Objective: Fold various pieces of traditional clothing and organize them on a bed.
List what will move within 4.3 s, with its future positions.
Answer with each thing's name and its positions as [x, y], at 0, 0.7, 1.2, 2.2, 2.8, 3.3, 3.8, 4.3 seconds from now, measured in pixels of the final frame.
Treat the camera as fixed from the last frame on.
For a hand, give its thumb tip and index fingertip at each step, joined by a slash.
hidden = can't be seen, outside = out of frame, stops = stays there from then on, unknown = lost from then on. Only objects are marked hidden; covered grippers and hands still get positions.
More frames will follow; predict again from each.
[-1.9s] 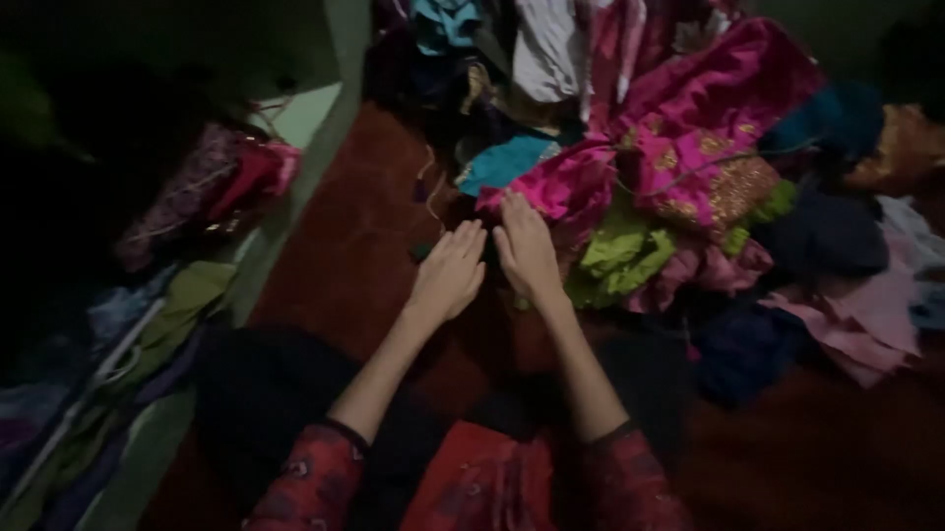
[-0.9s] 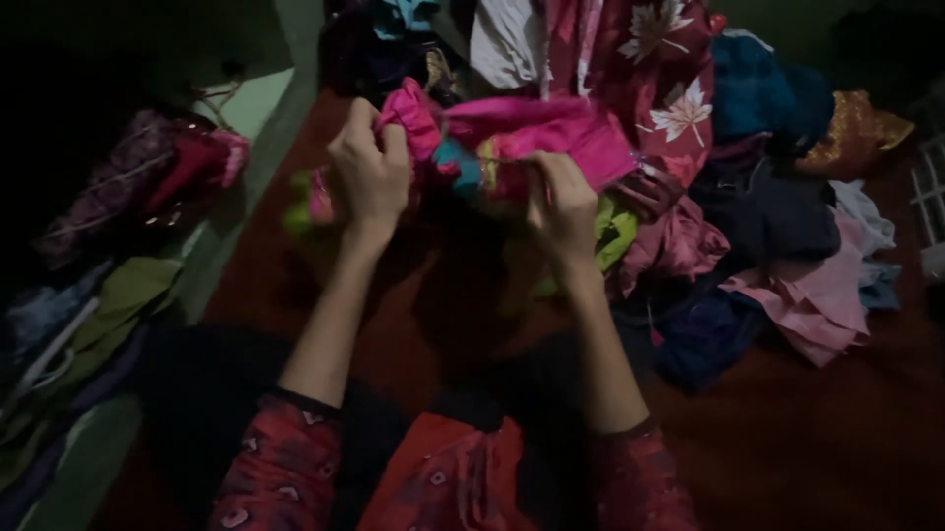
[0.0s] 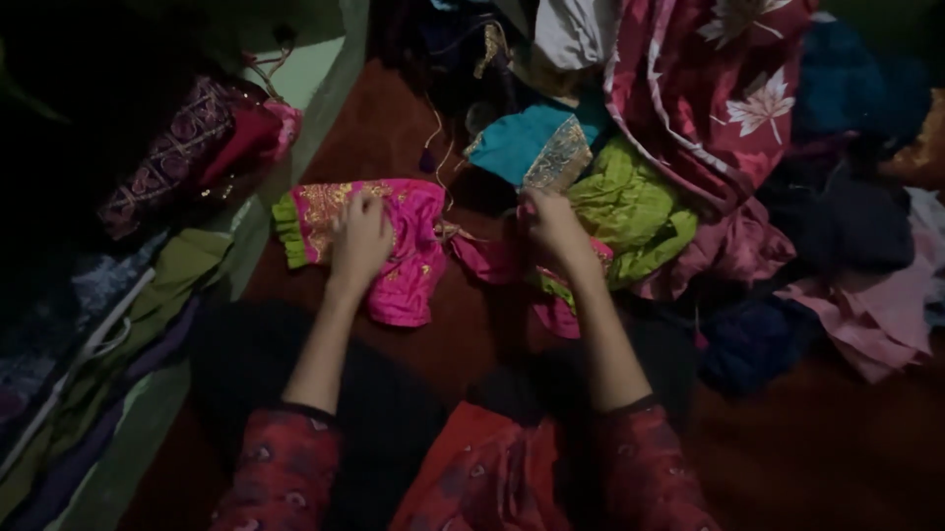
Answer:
pink blouse with gold embroidery and green cuffs: [436, 248] [411, 235] [418, 244] [431, 246] [430, 243] [436, 259] [461, 182] [440, 226]
left hand: [385, 218]/[379, 202] [412, 229]/[413, 224] [419, 240]/[416, 226] [411, 215]/[404, 197] [409, 210]/[401, 202] [430, 233]/[422, 192] [362, 146]/[373, 105] [388, 302]/[402, 282]
right hand: [527, 210]/[526, 185] [433, 254]/[431, 235] [518, 137]/[520, 121] [435, 244]/[436, 236] [505, 134]/[504, 130] [549, 236]/[557, 223] [589, 114]/[596, 105] [524, 287]/[535, 296]

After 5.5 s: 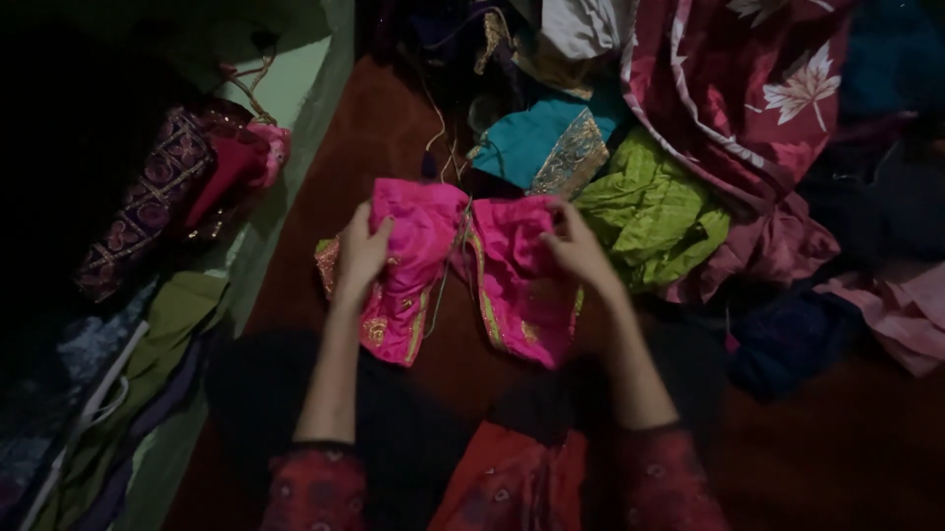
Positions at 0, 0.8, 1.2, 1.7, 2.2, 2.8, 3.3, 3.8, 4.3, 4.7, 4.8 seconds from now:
pink blouse with gold embroidery and green cuffs: [461, 251] [456, 260] [459, 269] [473, 275] [459, 243] [460, 233] [455, 240] stops
left hand: [391, 222]/[391, 219] [370, 239]/[330, 220] [410, 233]/[373, 222] [421, 240]/[422, 229] [388, 256]/[385, 237] [377, 259]/[380, 232] [407, 316]/[404, 257] [420, 332]/[404, 251] [418, 351]/[415, 264] [436, 320]/[428, 262] [437, 315]/[427, 263]
right hand: [541, 237]/[552, 207] [496, 249]/[529, 236] [538, 231]/[532, 231] [564, 244]/[566, 208] [560, 245]/[561, 228] [534, 291]/[523, 272] [530, 282]/[517, 256] [527, 288]/[512, 257] [537, 297]/[531, 277] [520, 310]/[506, 266] [513, 307]/[502, 264]

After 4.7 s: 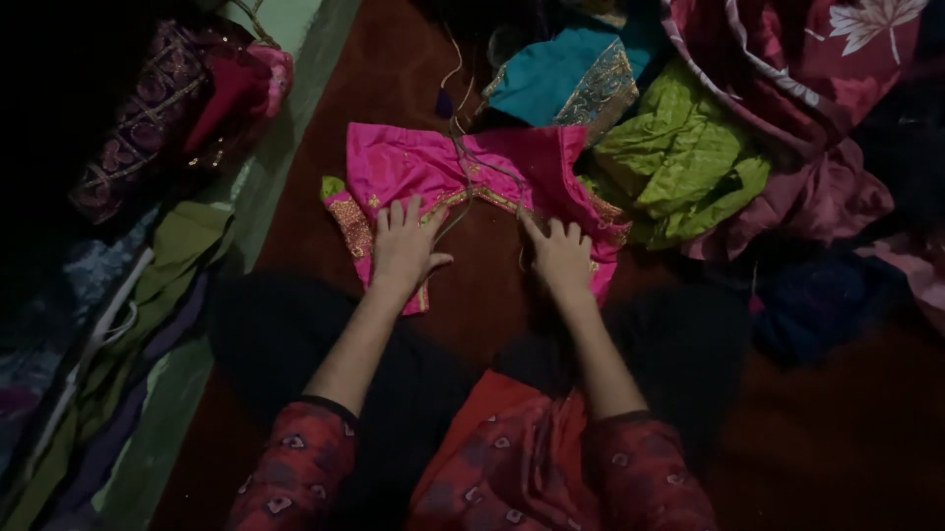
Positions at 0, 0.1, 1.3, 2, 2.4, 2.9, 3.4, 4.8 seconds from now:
pink blouse with gold embroidery and green cuffs: [475, 187] [475, 187] [487, 185] [503, 187] [523, 239] [521, 163] [507, 188] [479, 177]
left hand: [449, 263]/[442, 204] [451, 259]/[442, 205] [430, 303]/[411, 275] [488, 168]/[482, 164] [525, 105]/[512, 106] [521, 101]/[521, 68] [465, 74]/[465, 66] [403, 98]/[428, 98]
right hand: [536, 258]/[523, 212] [528, 255]/[519, 209] [559, 306]/[561, 268] [559, 169]/[552, 171] [546, 104]/[548, 94] [523, 176]/[545, 71] [517, 200]/[523, 161] [587, 107]/[565, 64]

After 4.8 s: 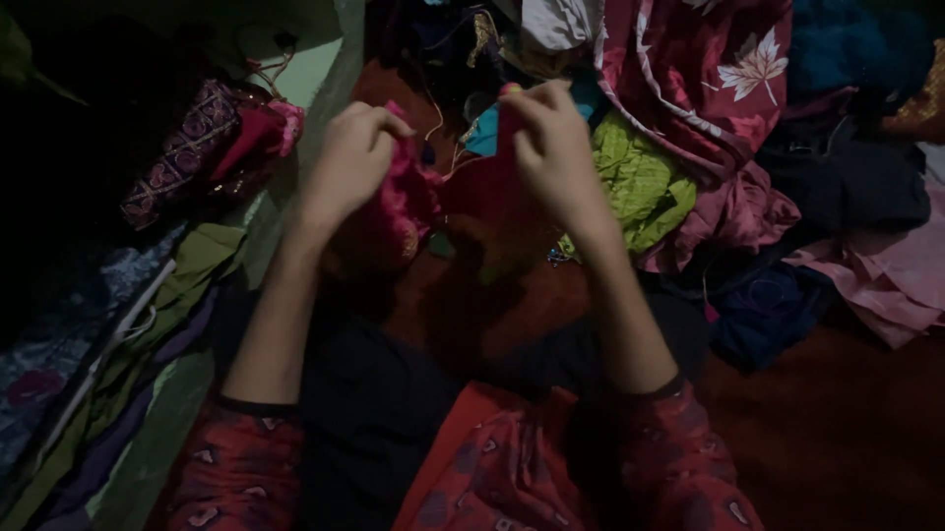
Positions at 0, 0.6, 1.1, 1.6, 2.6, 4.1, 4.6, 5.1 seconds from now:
pink blouse with gold embroidery and green cuffs: [443, 192] [453, 168] [457, 138] [437, 245] [432, 228] [436, 234] [437, 238] [436, 230]
left hand: [379, 131]/[399, 132] [454, 110]/[447, 123] [400, 215]/[392, 221] [405, 258]/[386, 281] [434, 221]/[427, 190] [508, 314]/[506, 257] [493, 322]/[500, 259] [491, 282]/[490, 239]
right hand: [523, 132]/[504, 100] [449, 196]/[488, 115] [499, 225]/[490, 195] [481, 309]/[468, 284] [500, 293]/[502, 253] [550, 257]/[539, 241] [503, 301]/[506, 265] [512, 282]/[508, 270]

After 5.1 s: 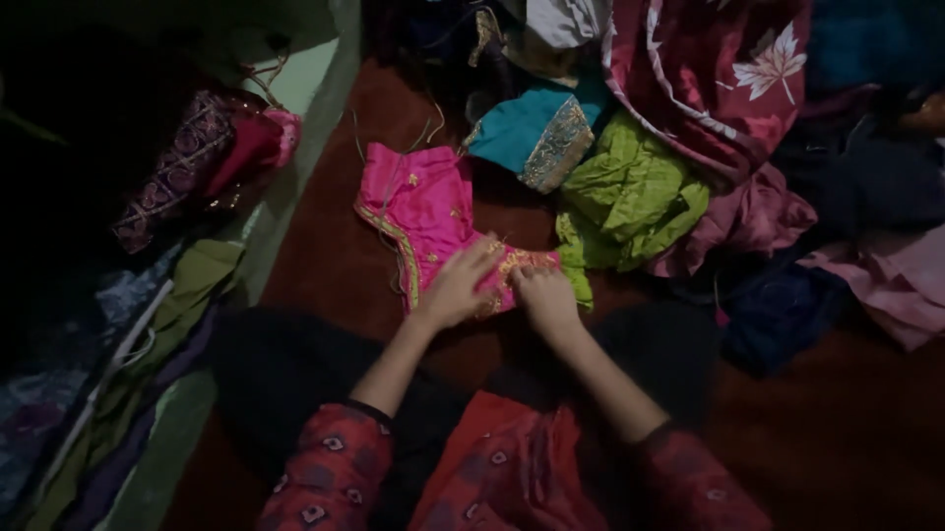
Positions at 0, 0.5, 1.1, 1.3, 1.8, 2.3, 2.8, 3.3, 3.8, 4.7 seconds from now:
pink blouse with gold embroidery and green cuffs: [446, 236] [446, 212] [422, 220] [422, 218] [427, 222] [429, 221] [441, 244] [486, 253] [486, 260] [495, 251]
left hand: [504, 290]/[502, 245] [435, 227]/[445, 218] [408, 218]/[405, 209] [413, 214]/[401, 214] [417, 221]/[365, 194] [421, 214]/[387, 198] [380, 206]/[404, 207] [420, 253]/[410, 224] [334, 200]/[344, 196] [470, 226]/[465, 212]
right hand: [526, 289]/[521, 276] [472, 199]/[476, 205] [421, 229]/[413, 198] [421, 233]/[414, 200] [426, 235]/[419, 205] [423, 225]/[429, 197] [459, 235]/[485, 202] [511, 251]/[547, 227] [506, 256]/[541, 232] [448, 282]/[457, 234]

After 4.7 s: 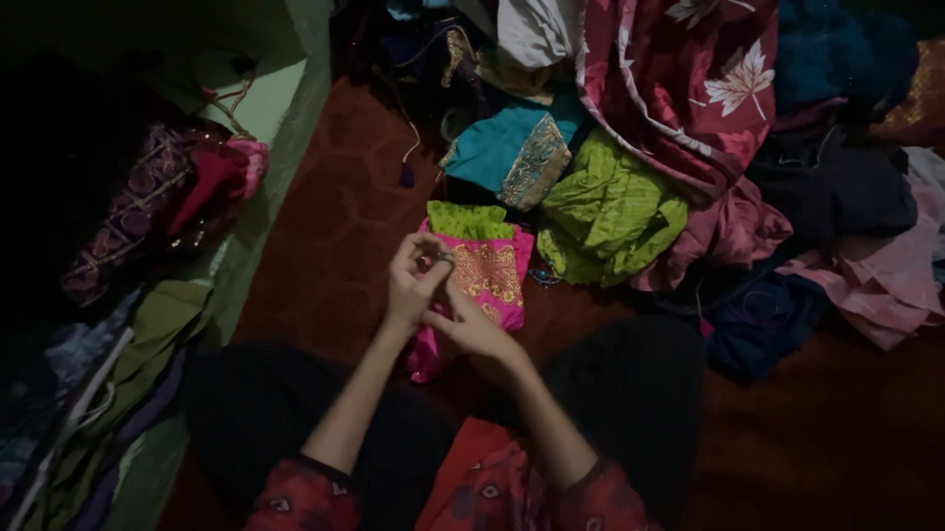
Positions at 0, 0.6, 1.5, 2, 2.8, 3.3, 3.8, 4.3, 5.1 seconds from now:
pink blouse with gold embroidery and green cuffs: [472, 283] [467, 294] [462, 284] [465, 282] [434, 263] [253, 74] [220, 81] [211, 115] [212, 96]
left hand: [446, 260]/[440, 245] [460, 295]/[456, 261] [446, 297]/[415, 279] [455, 291]/[459, 273] [388, 249]/[431, 231] [226, 132]/[245, 97] [168, 122]/[181, 90] [171, 118]/[200, 108] [252, 122]/[219, 104]
right hand: [425, 316]/[432, 265] [490, 240]/[485, 232] [441, 290]/[466, 256] [462, 284]/[478, 246] [444, 257]/[460, 221] [245, 111]/[239, 48] [183, 125]/[182, 107] [220, 123]/[227, 122] [265, 148]/[258, 103]

